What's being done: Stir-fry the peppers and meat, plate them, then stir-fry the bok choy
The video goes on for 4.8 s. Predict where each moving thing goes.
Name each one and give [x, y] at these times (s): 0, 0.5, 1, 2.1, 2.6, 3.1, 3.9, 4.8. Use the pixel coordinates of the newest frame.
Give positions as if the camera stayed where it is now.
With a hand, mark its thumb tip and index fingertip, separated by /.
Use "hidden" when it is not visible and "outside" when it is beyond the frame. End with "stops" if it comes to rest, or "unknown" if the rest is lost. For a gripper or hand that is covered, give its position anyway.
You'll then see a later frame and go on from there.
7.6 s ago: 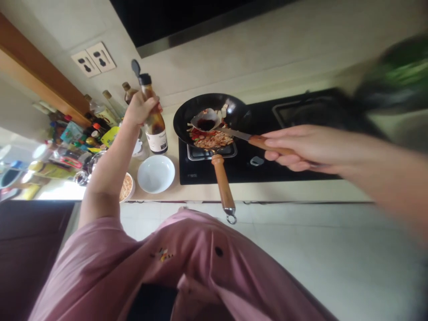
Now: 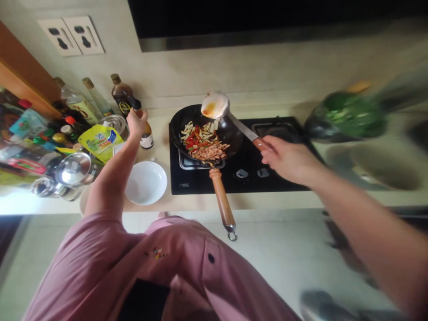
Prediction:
metal spatula with wooden handle: [249, 134] [256, 122] [249, 116] [234, 117] [234, 130] [245, 126] [226, 122] [223, 121]
left hand: [145, 113]/[142, 113] [137, 115]/[132, 112] [147, 138]/[141, 135] [228, 202]/[216, 199] [228, 200]/[215, 199] [223, 203]/[212, 199] [220, 203]/[210, 199] [219, 202]/[211, 198]
right hand: [261, 154]/[258, 148] [281, 139]/[280, 127] [275, 112]/[271, 107] [255, 119]/[250, 114] [263, 90]/[263, 97] [267, 120]/[259, 116] [259, 114]/[247, 117] unknown

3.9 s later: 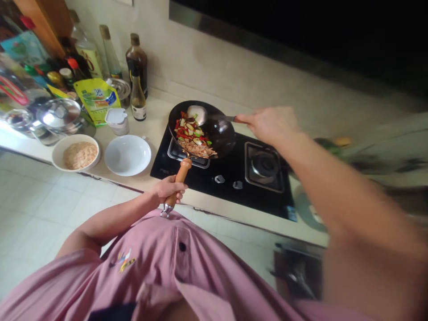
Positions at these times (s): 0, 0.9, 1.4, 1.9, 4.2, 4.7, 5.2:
metal spatula with wooden handle: [224, 118] [221, 115] [219, 114] [241, 126] hidden hidden [232, 131]

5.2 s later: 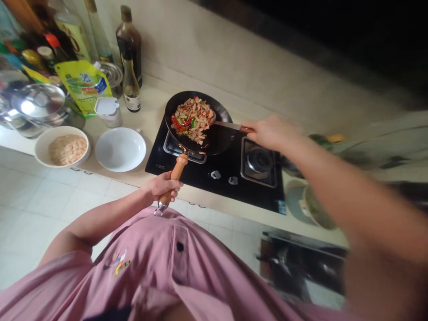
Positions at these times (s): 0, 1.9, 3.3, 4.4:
metal spatula with wooden handle: [231, 126] [244, 142] [237, 123] [196, 163]
black wok with wooden handle: [199, 123] [199, 122] [201, 123] [180, 147]
left hand: [185, 185]/[178, 179] [190, 183]/[180, 178] [190, 184]/[181, 178] [191, 193]/[187, 186]
right hand: [249, 136]/[244, 130] [272, 138]/[264, 136] [259, 134]/[249, 127] [218, 181]/[222, 179]

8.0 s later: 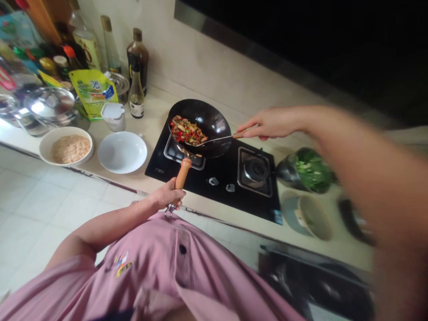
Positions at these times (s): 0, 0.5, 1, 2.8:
metal spatula with wooden handle: [222, 138] [233, 141] [243, 143] hidden

